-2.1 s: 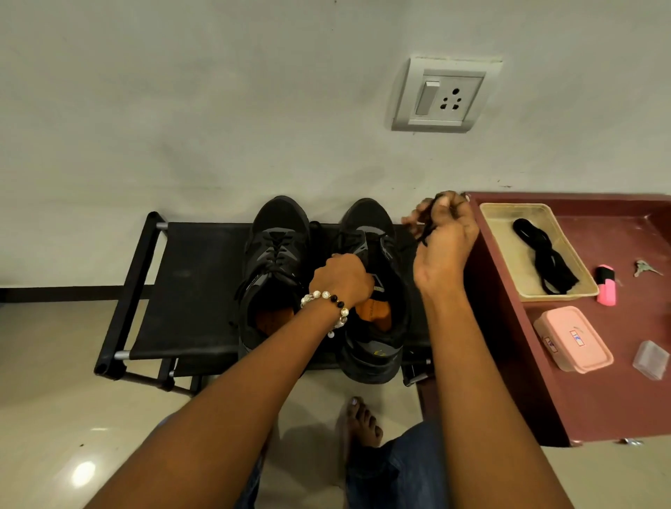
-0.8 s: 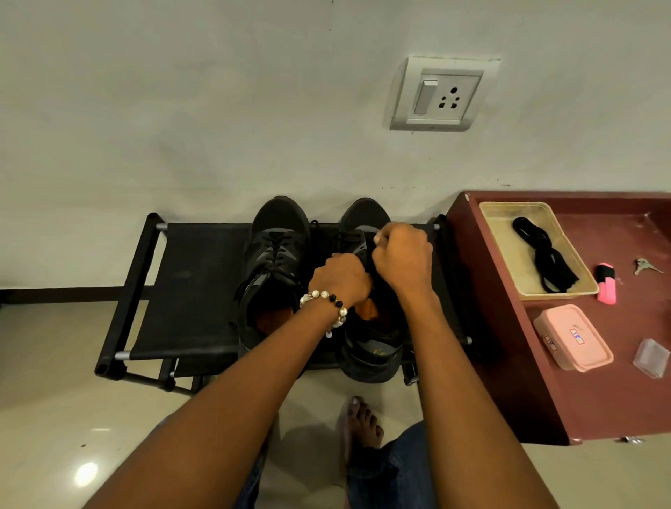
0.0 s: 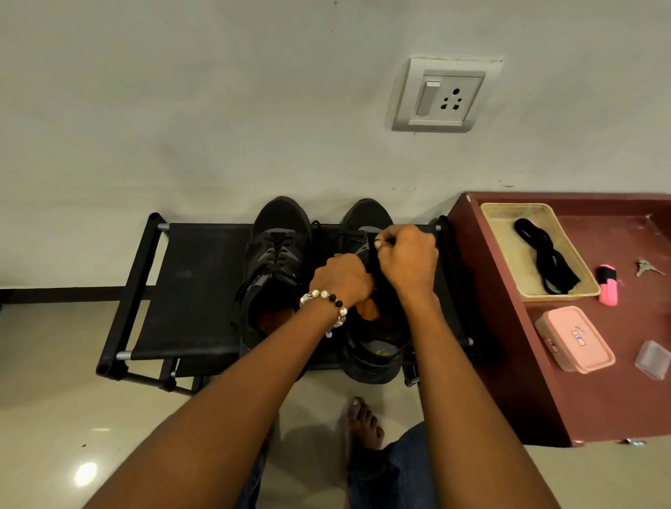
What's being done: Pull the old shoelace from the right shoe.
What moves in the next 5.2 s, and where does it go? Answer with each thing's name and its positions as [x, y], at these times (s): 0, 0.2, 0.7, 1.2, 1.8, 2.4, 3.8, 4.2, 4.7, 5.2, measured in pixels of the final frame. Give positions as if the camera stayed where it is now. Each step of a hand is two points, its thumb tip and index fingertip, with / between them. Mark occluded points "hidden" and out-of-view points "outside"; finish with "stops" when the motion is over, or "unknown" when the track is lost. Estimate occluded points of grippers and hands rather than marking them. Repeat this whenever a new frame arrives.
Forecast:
black shoelace: [372, 244] [381, 243] [386, 239] [373, 249] [402, 217] [372, 235] [407, 200] [378, 224] [373, 237] [416, 227]
left hand: [368, 272]/[356, 281] [372, 272]/[357, 278] [365, 274]/[351, 282] [362, 271]/[340, 267] [364, 275]/[341, 269] [362, 276]/[340, 270] [366, 274]/[341, 269] [362, 274]/[349, 282] [357, 273]/[348, 284] [356, 276]/[344, 279]
right hand: [385, 239]/[378, 239] [391, 239]/[384, 238] [398, 225]/[407, 213] [373, 256]/[366, 252] [409, 177]/[411, 154] [379, 226]/[374, 228] [422, 188]/[418, 186] [377, 230]/[379, 218] [372, 234]/[374, 237] [411, 226]/[407, 225]

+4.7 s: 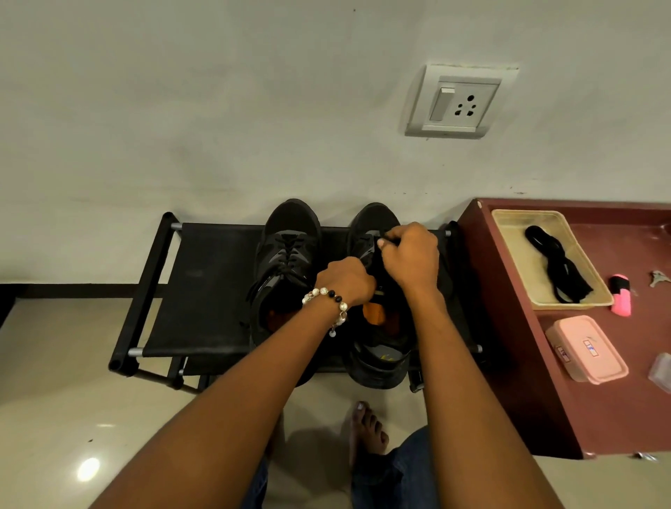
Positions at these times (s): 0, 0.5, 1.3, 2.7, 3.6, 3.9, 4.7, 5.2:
black shoelace: [384, 241] [428, 233] [397, 253] [418, 261] [421, 250] stops
left hand: [367, 277]/[358, 287] [366, 279]/[353, 282] [385, 250]/[387, 245] [383, 241]/[375, 239] [398, 228]/[395, 233] [381, 237]/[369, 247] [387, 236]/[386, 236] [377, 234]/[370, 250]
right hand: [382, 239]/[385, 241] [422, 231]/[418, 230] [385, 305]/[410, 285] [391, 293]/[401, 294] [394, 293]/[402, 294] stops

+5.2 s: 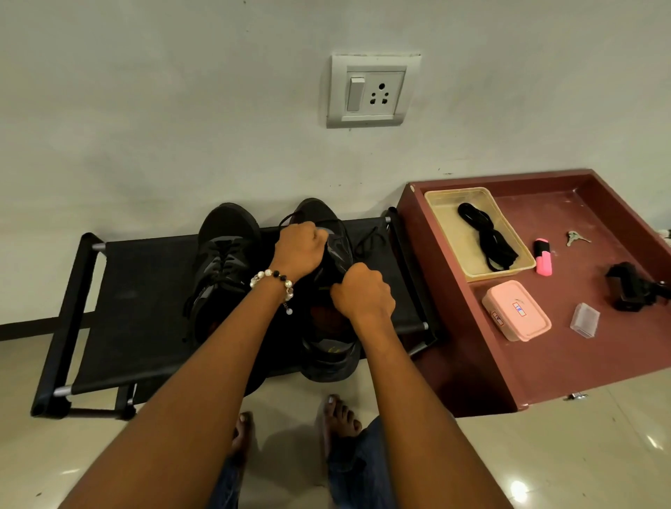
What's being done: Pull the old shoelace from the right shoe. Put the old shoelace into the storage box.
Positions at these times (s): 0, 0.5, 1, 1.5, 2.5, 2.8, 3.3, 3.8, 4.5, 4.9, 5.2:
black shoelace: [356, 240] [361, 242] [383, 246] [335, 144] [317, 160] [263, 172] [253, 206] [291, 202] [278, 215] [249, 183] [242, 186]
left hand: [314, 229]/[308, 246] [328, 228]/[323, 242] [321, 222]/[354, 173] [286, 179]/[289, 181] [236, 155]/[264, 194] [242, 132]/[262, 197] [244, 142]/[287, 140] [287, 245]/[320, 209] [265, 229]/[298, 197] [239, 176]/[285, 146] [244, 206]/[268, 176]
right hand: [337, 282]/[350, 282] [339, 287]/[349, 287] [379, 262]/[397, 227] [362, 141]/[357, 144] [376, 148]/[380, 128] [296, 169]/[282, 175] [279, 228]/[275, 251] [281, 143]/[293, 164] [291, 178]/[290, 196] [291, 221]/[280, 247] [272, 252]/[278, 276]

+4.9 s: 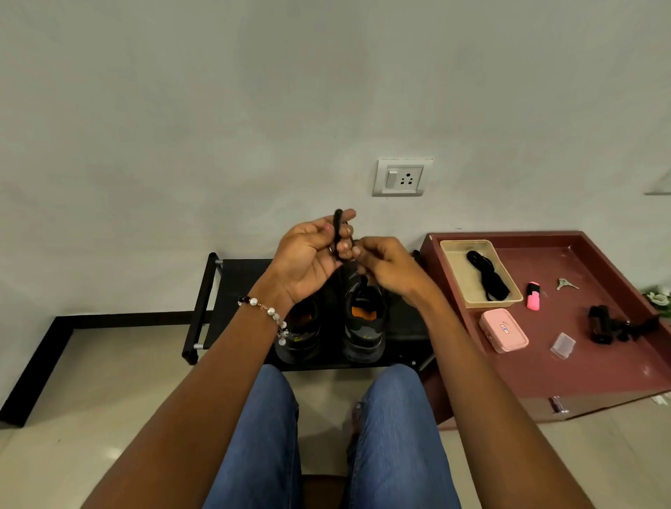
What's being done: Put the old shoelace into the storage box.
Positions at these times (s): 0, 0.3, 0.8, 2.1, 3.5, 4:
black shoelace: [338, 231] [335, 232] [336, 241] [356, 259] [360, 263] [400, 286]
left hand: [337, 228]/[356, 216] [333, 241]/[343, 228] [328, 217]/[350, 213] [350, 257]/[374, 265] [340, 239]/[363, 248] [399, 257]/[411, 269]
right hand: [353, 250]/[346, 262] [347, 261]/[348, 272] [350, 272]/[343, 281] [369, 233]/[370, 239] [368, 259]/[352, 269] [407, 279]/[401, 281]

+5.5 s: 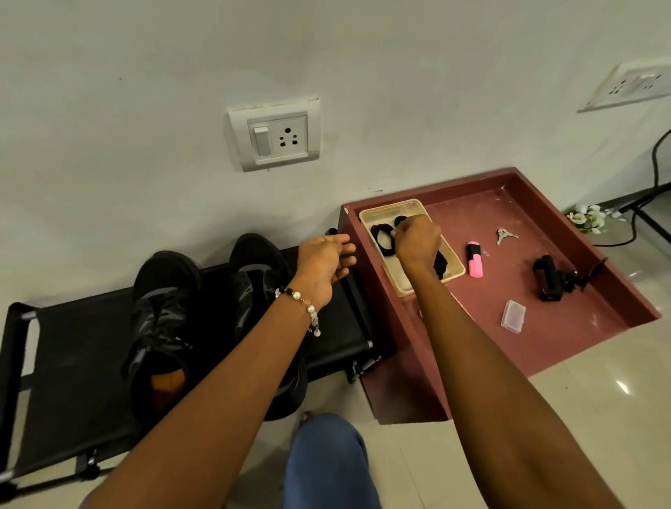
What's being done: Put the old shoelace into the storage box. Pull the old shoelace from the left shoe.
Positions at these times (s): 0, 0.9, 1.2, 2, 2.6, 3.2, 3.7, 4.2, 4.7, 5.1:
black shoelace: hidden [136, 337] [149, 329] [174, 324] [150, 317] [153, 321] [155, 322] [158, 324] [153, 324] [152, 328]
left hand: [338, 248]/[349, 239] [84, 379]/[92, 366] [152, 361]/[137, 332] [164, 357]/[143, 324] [114, 320]/[116, 318] [133, 329]/[131, 318] [140, 331]/[144, 332] [141, 331]/[142, 337] [135, 336]/[127, 359] [140, 340]/[141, 334]
right hand: [402, 230]/[399, 233] [155, 348]/[155, 344] [152, 343]/[157, 331] [241, 250]/[235, 258] [177, 306]/[173, 302] [159, 361]/[165, 325] [151, 353]/[148, 331] [154, 353]/[166, 333] [153, 354]/[164, 326] [149, 338]/[153, 336]

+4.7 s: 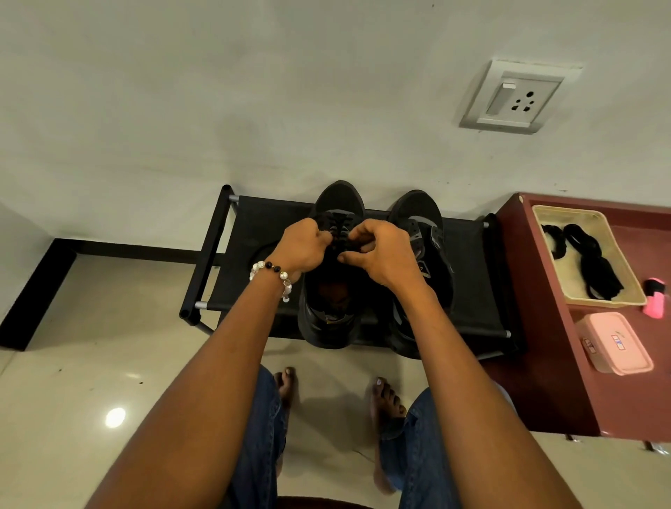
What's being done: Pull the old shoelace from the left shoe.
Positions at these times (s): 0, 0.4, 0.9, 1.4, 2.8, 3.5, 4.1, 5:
black shoelace: [338, 234] [337, 237] [336, 235] [368, 213] [339, 235] [345, 230] [333, 226] [321, 221]
left hand: [324, 237]/[320, 251] [331, 241]/[331, 237] [326, 233]/[322, 245] [322, 236]/[326, 242] [344, 270]/[314, 233] [336, 244]/[336, 219] [321, 220]/[323, 215] [302, 204]/[297, 198]
right hand: [338, 256]/[349, 238] [341, 241]/[342, 242] [337, 244]/[339, 242] [422, 184]/[408, 190] [343, 265]/[361, 264] [351, 260]/[360, 264] [348, 261]/[361, 265] [350, 266]/[357, 271]

